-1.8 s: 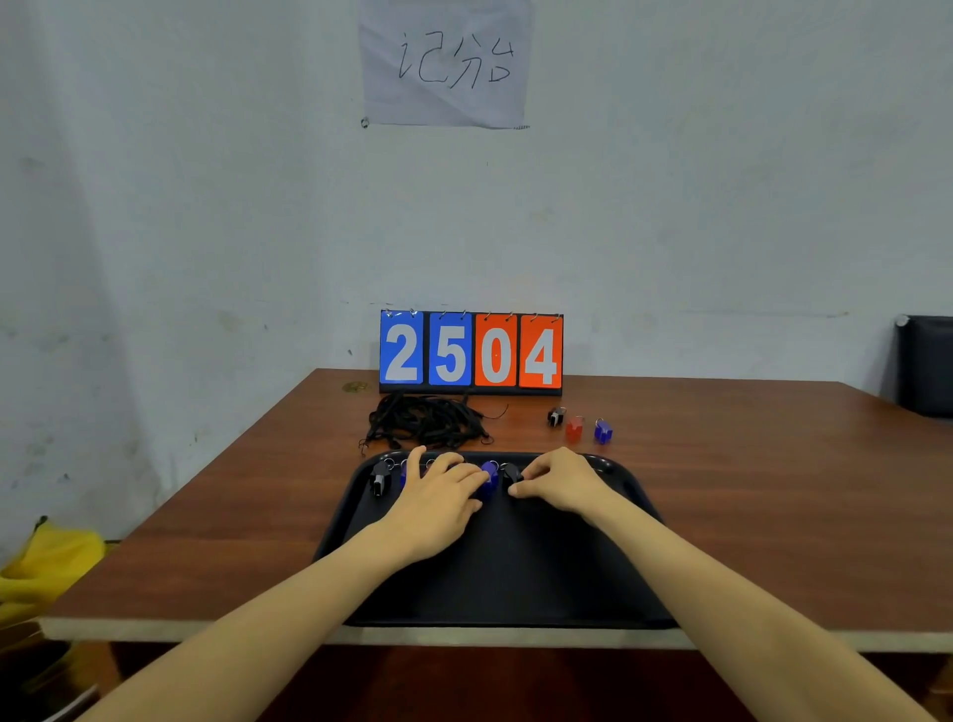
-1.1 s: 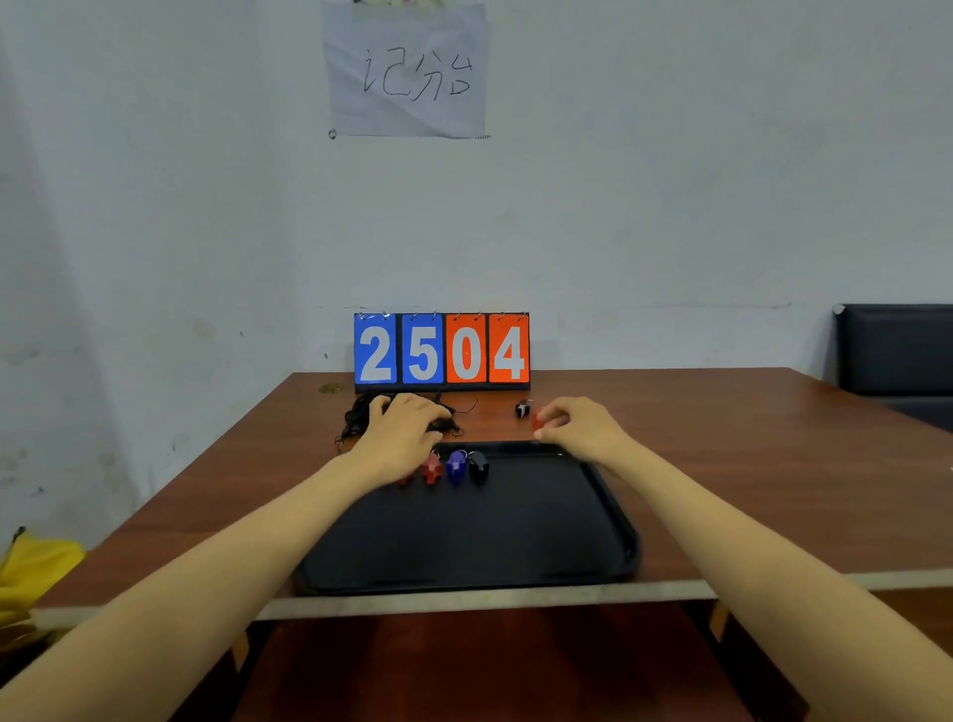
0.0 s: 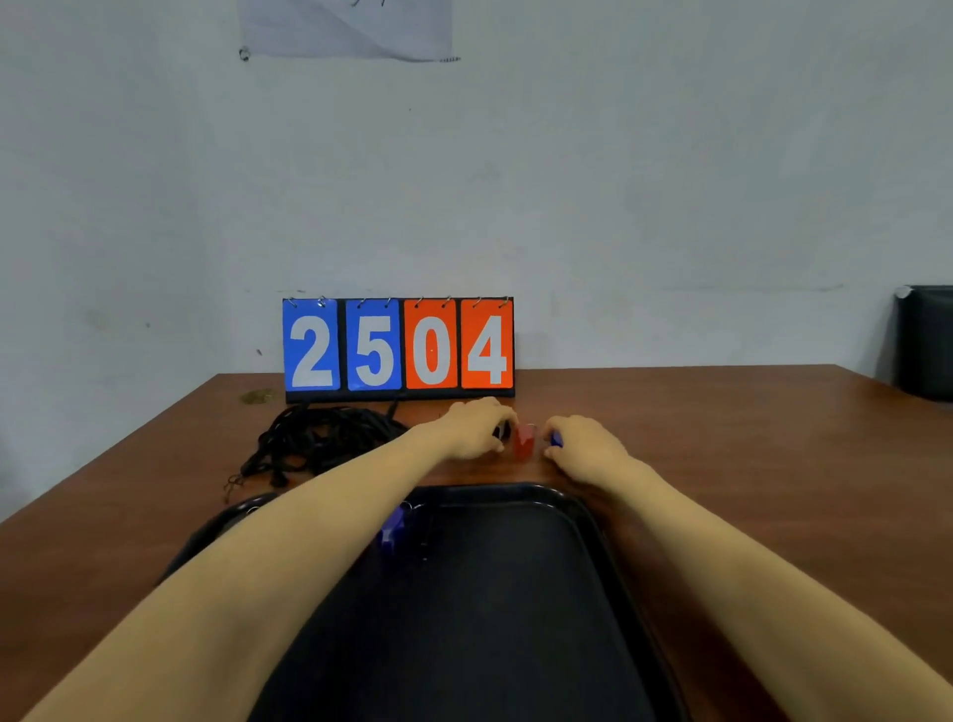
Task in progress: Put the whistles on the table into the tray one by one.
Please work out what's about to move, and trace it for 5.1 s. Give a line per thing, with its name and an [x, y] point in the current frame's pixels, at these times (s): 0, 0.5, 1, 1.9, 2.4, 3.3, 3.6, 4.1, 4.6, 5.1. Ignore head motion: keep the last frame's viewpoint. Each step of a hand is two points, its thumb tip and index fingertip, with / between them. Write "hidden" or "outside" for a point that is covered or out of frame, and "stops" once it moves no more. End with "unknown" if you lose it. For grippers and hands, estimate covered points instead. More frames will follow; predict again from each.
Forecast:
black and grey whistle: [502, 432] [487, 434] [483, 430] [356, 430] [289, 515] [446, 538] [495, 515] [482, 533] [465, 538] [459, 535]
blue whistle: [555, 438] [566, 443] [565, 452] [475, 439] [396, 485] [515, 531] [551, 533] [542, 523] [536, 523] [522, 532]
left hand: [505, 445]/[515, 424] [488, 445]/[496, 429] [482, 435]/[486, 410] [357, 457]/[347, 401] [292, 564]/[278, 468] [450, 565]/[439, 526] [502, 531]/[485, 518] [487, 545]/[477, 511] [481, 553]/[485, 509] [467, 546]/[475, 500]
right hand: [544, 444]/[542, 430] [560, 447]/[576, 434] [574, 461]/[585, 451] [467, 457]/[488, 433] [386, 516]/[414, 474] [497, 555]/[524, 531] [542, 545]/[568, 532] [535, 531]/[553, 508] [532, 531]/[551, 514] [515, 538]/[541, 529]

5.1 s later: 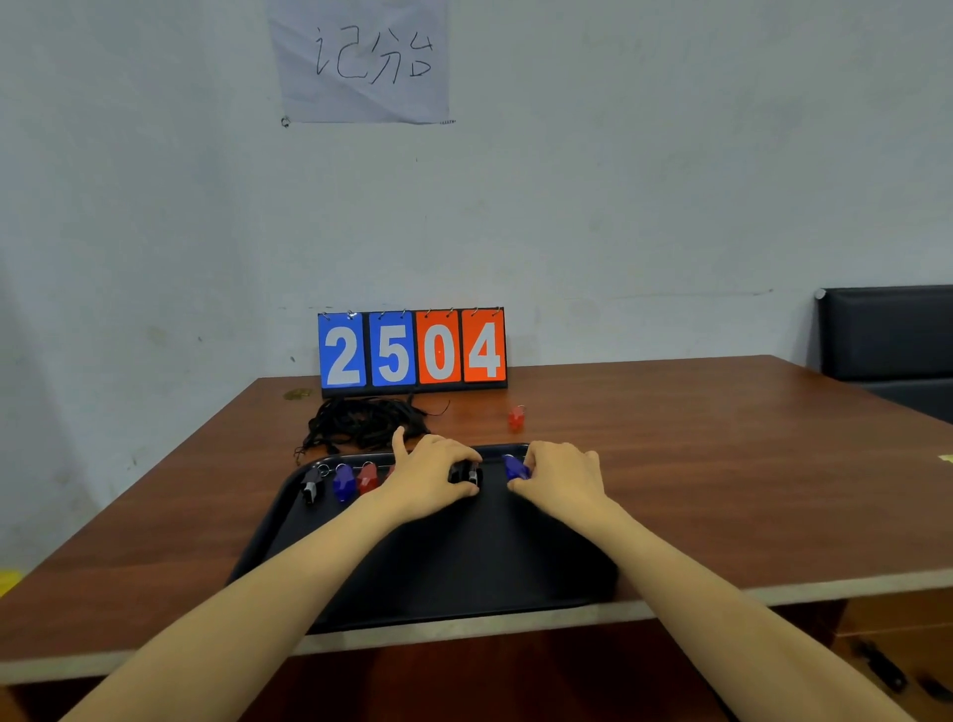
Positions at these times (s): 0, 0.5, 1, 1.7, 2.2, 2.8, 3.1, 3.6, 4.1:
red whistle: [517, 420] [517, 420] [517, 420] [517, 420] [515, 416] [522, 407] [532, 380] [535, 457] [533, 465]
left hand: [478, 480]/[482, 451] [478, 478]/[479, 454] [479, 476]/[481, 454] [487, 406]/[486, 387] [511, 427]/[503, 404] [515, 412]/[519, 406] [519, 389]/[522, 373] [530, 472]/[527, 452] [531, 480]/[523, 462]
right hand: [511, 471]/[528, 466] [494, 462]/[516, 466] [496, 471]/[513, 470] [550, 403]/[549, 401] [511, 430]/[519, 424] [517, 421]/[522, 413] [525, 399]/[538, 384] [529, 471]/[543, 459] [527, 473]/[542, 464]

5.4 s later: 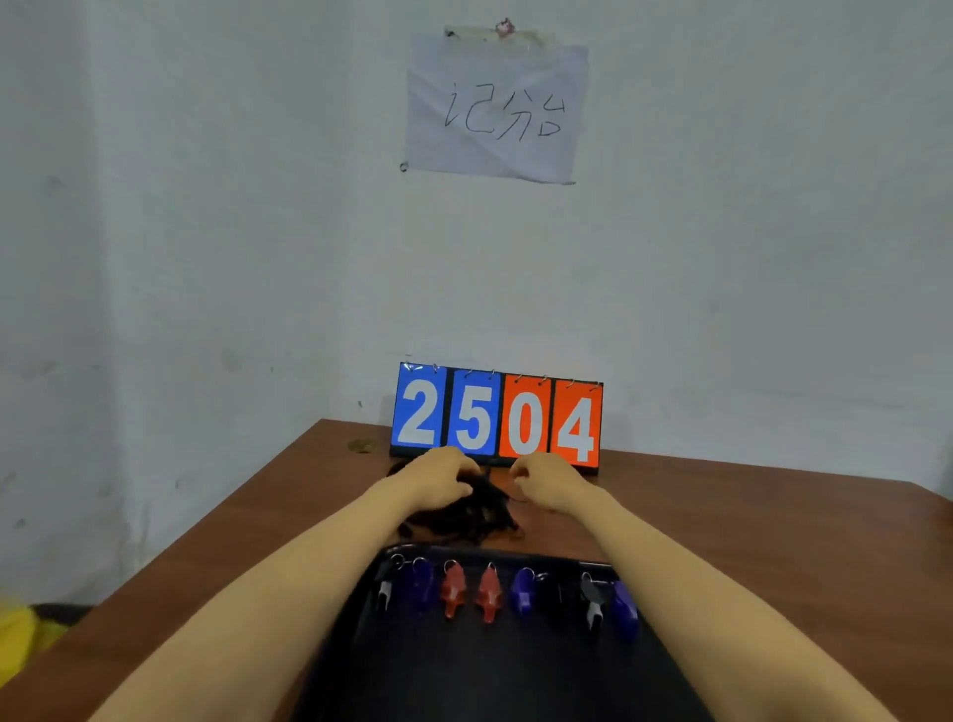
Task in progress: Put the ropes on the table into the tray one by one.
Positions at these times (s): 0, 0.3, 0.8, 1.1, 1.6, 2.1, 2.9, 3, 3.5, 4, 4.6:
black lanyard rope: hidden [481, 492] [499, 467] [510, 429] [544, 338] [539, 416] outside outside outside stops
left hand: [474, 485]/[481, 468] [474, 504]/[468, 489] [500, 474]/[501, 445] [507, 421]/[504, 431] [455, 333]/[453, 344] [395, 418]/[411, 402] [296, 668]/[299, 687] [296, 672]/[290, 686] [318, 701]/[300, 708] [369, 677]/[356, 698] [486, 495]/[491, 489]
right hand: [518, 476]/[512, 475] [504, 496]/[507, 496] [525, 470]/[525, 468] [548, 430]/[544, 440] [671, 324]/[665, 328] [761, 407]/[739, 412] outside outside outside outside/[736, 710] [525, 507]/[521, 504]

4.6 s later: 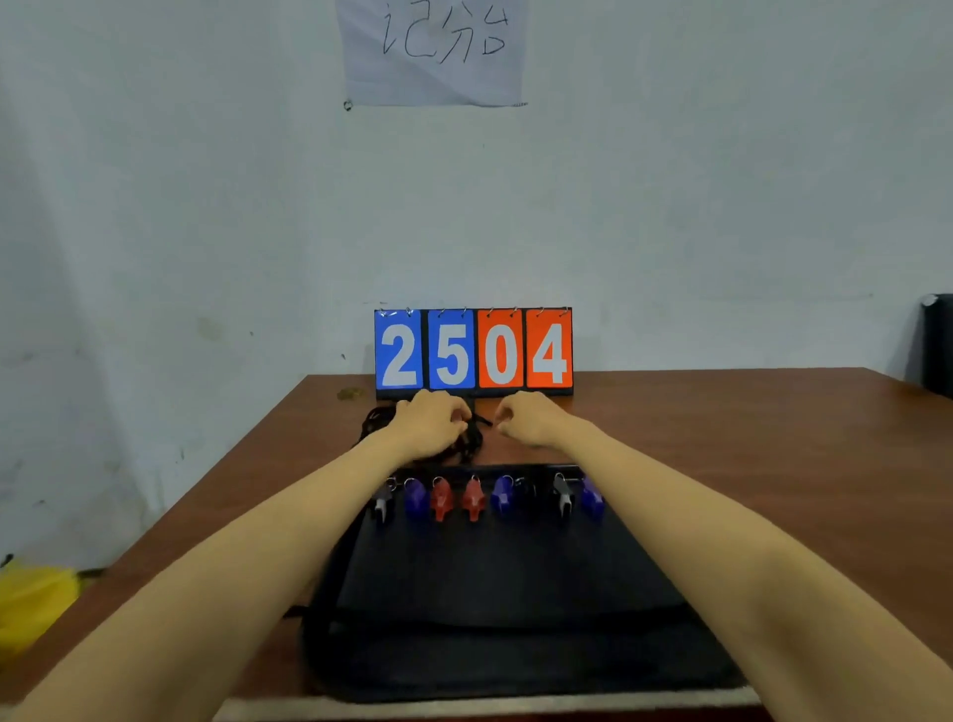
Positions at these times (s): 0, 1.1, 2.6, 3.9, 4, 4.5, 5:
black lanyard rope: hidden [495, 325] [502, 567] [503, 605] stops
left hand: [464, 419]/[469, 414] [484, 320]/[491, 332] [337, 542]/[343, 548] [446, 515]/[449, 510] [439, 481]/[443, 480] [345, 447]/[348, 428] [356, 400]/[358, 404]
right hand: [500, 425]/[498, 424] [558, 288]/[552, 297] [753, 544]/[738, 533] [607, 523]/[604, 514] [553, 501]/[552, 487] [436, 429]/[432, 421] [390, 409]/[381, 391]

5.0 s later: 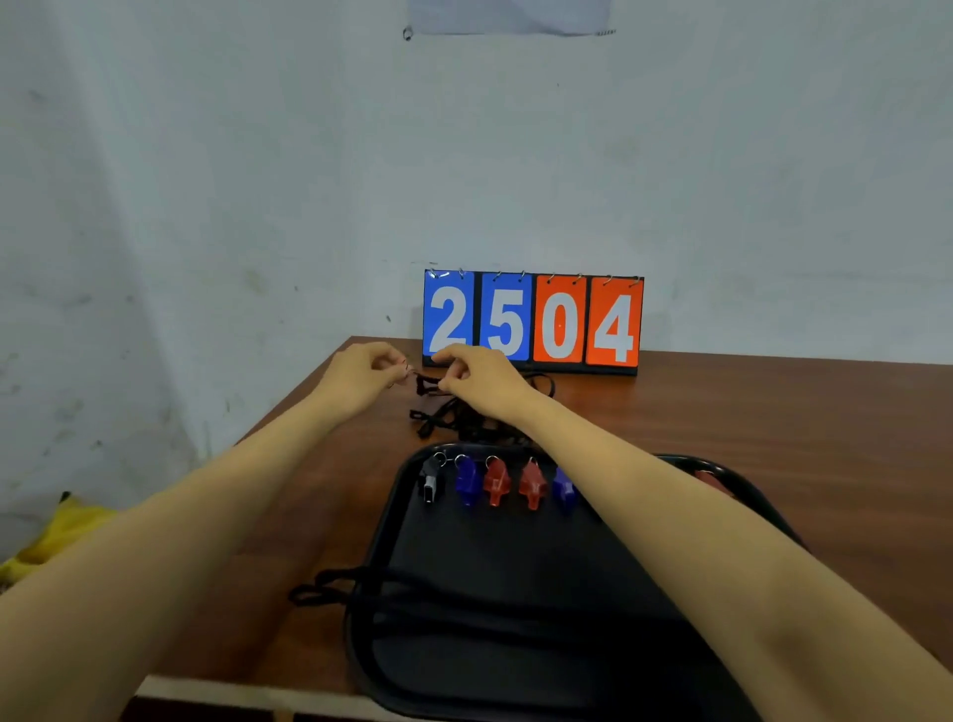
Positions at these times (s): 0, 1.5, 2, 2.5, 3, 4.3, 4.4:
black lanyard rope: [435, 384] [560, 288] [593, 451] [588, 604] [584, 602] [555, 600] [555, 600]
left hand: [407, 365]/[409, 369] [441, 294]/[448, 303] [422, 446]/[416, 448] [395, 538]/[387, 549] [378, 546]/[376, 558] [388, 422]/[394, 407] [390, 423]/[389, 404]
right hand: [443, 378]/[433, 357] [727, 268]/[707, 265] [813, 441]/[829, 451] [894, 608]/[890, 606] [892, 624]/[891, 631] [485, 401]/[480, 387] [468, 396]/[463, 385]

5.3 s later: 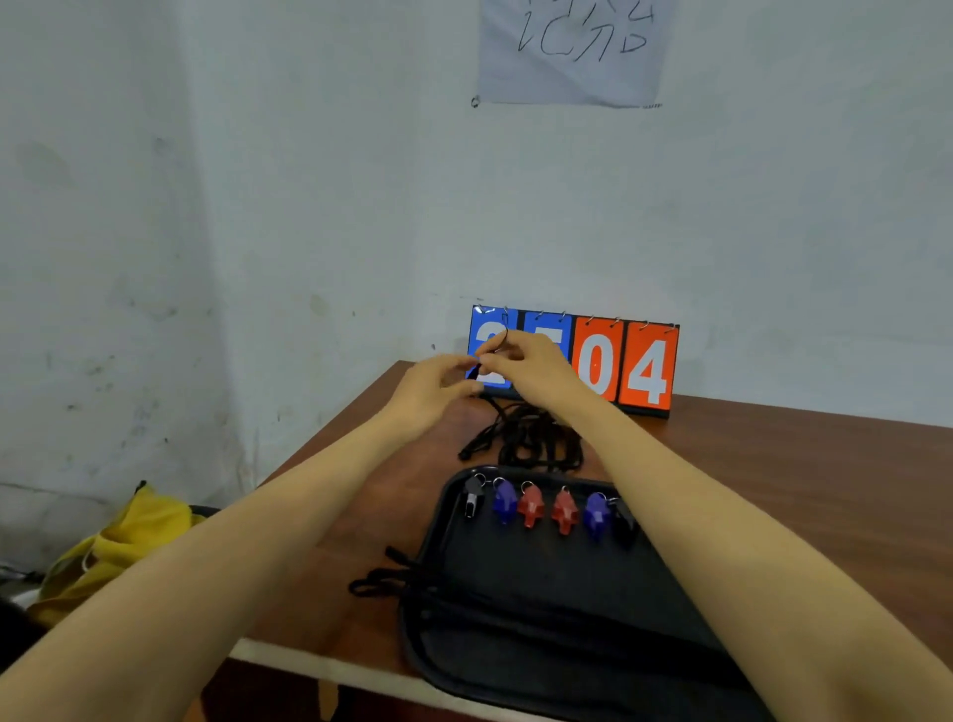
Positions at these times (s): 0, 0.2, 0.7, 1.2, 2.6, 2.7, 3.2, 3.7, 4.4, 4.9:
black lanyard rope: [488, 399] [482, 386] [541, 307] [584, 400] [585, 615] stops
black lanyard rope: hidden hidden [541, 443] [541, 443] [541, 443] [541, 443] [541, 443] [504, 437] [510, 395] [488, 438]
left hand: [480, 382]/[478, 363] [498, 354]/[499, 359] [446, 317]/[448, 326] [455, 402]/[466, 395] [452, 569]/[441, 550] [481, 573]/[471, 552] [508, 443]/[507, 436] [480, 459]/[488, 456] [503, 355]/[508, 359] [439, 433]/[443, 410]
right hand: [482, 354]/[476, 354] [516, 336]/[508, 334] [731, 291]/[711, 278] [921, 405]/[872, 390] outside/[919, 665] [905, 662]/[870, 645] [601, 462]/[592, 450] [522, 463]/[513, 456] [498, 391]/[507, 391] [546, 465]/[547, 457]

